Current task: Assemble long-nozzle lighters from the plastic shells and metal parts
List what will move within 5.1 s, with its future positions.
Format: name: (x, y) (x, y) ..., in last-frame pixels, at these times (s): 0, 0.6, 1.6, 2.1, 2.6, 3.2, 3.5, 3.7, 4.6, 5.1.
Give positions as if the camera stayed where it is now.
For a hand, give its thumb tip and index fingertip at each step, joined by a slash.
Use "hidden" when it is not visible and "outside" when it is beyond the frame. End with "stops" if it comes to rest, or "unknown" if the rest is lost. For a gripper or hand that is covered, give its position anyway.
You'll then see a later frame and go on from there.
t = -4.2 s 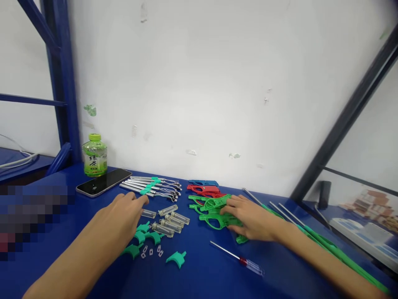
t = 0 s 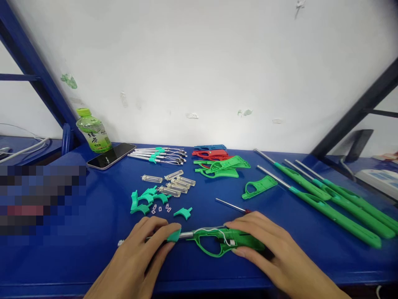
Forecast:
left hand: (169, 243)/(180, 223) (160, 246)/(185, 232) unknown
right hand: (234, 250)/(223, 230) (235, 249)/(225, 234) (232, 249)/(225, 238) (233, 247)/(225, 243) (237, 245)/(226, 241) (238, 244)/(229, 240) (237, 244)/(229, 241) (237, 245)/(228, 241) (238, 246)/(229, 242) (237, 250)/(229, 246)

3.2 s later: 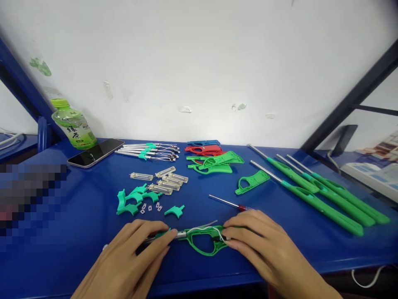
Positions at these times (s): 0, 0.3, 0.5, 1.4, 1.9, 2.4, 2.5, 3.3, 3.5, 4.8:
teal plastic trigger: (175, 211) (175, 211) (175, 211) (175, 211) (175, 211) (175, 211) (175, 211) (176, 211) (178, 208) (209, 243)
left hand: (157, 249)/(176, 229) (155, 250)/(176, 231) (150, 251)/(176, 232) (146, 248)/(179, 228) (150, 249)/(176, 226) (139, 251)/(180, 228) (141, 251)/(180, 227) (169, 204)/(171, 210) (169, 206)/(172, 207) (183, 244)/(201, 235)

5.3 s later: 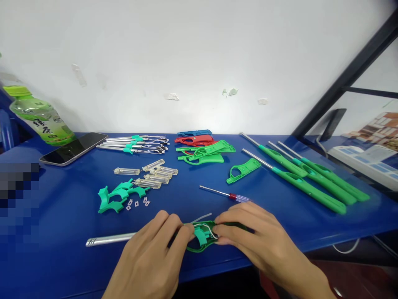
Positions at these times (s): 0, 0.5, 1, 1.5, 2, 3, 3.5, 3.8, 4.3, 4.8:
metal nozzle tube with teal collar: (143, 236) (144, 233) (145, 228) (145, 224) (146, 221) (146, 222) (149, 224) (150, 224) (148, 226) (148, 232)
left hand: (173, 236)/(190, 230) (177, 238)/(194, 232) (164, 243)/(192, 231) (166, 237)/(190, 225) (165, 235)/(192, 222) (169, 236)/(193, 224) (181, 246)/(196, 233) (190, 253)/(197, 235) (178, 253)/(195, 234) (184, 255)/(196, 242)
right hand: (219, 237)/(215, 236) (220, 239)/(220, 242) (218, 244)/(215, 240) (220, 241)/(215, 236) (220, 242)/(216, 237) (219, 242)/(216, 238) (218, 253)/(215, 242) (218, 250)/(217, 241) (218, 248)/(212, 238) (217, 246)/(212, 210)

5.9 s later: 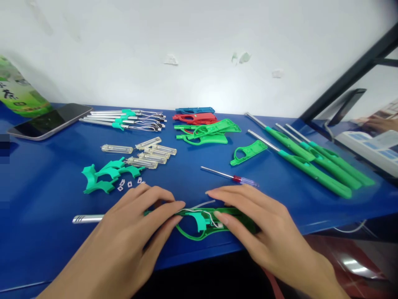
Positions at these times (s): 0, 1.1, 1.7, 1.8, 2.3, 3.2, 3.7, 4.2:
metal nozzle tube with teal collar: (144, 215) (146, 220) (149, 220) (148, 220) (122, 233) stops
clear plastic fuel tank: (142, 163) (142, 163) (142, 163) (142, 163) (142, 163) hidden hidden (155, 145)
left hand: (173, 214)/(188, 209) (171, 217)/(185, 219) (167, 217)/(183, 220) (167, 217)/(182, 218) (124, 180)/(135, 175) (107, 185)/(120, 189) (104, 184)/(119, 186) (100, 179)/(117, 183)
right hand: (221, 212)/(208, 196) (226, 217)/(208, 214) (228, 218)/(211, 214) (228, 217)/(211, 213) (224, 217)/(209, 209) (142, 159)/(144, 155) (134, 168)/(142, 164) (152, 147)/(154, 145)

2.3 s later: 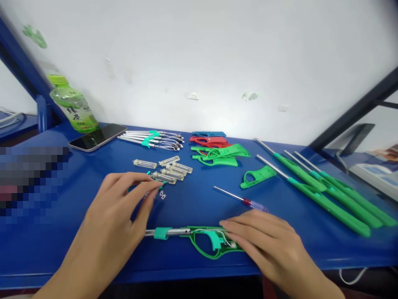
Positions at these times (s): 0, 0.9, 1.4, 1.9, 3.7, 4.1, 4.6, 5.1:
metal nozzle tube with teal collar: (162, 233) (162, 233) (162, 233) (162, 233) (162, 233) (162, 233) (162, 233) (146, 233)
clear plastic fuel tank: (164, 178) hidden hidden (183, 165) (233, 242) (232, 253) (238, 262) (265, 219)
small white lever clip: hidden hidden hidden hidden hidden hidden (228, 266) (247, 219)
left hand: (156, 191)/(164, 187) (139, 193)/(146, 198) (138, 192)/(146, 196) (139, 188)/(147, 192) unknown
right hand: (237, 236)/(223, 226) (166, 174)/(167, 170) (159, 181)/(165, 178) (181, 167)/(182, 165) (239, 245)/(230, 238) (239, 246)/(230, 247) (238, 237)/(234, 256) (264, 220)/(254, 221)

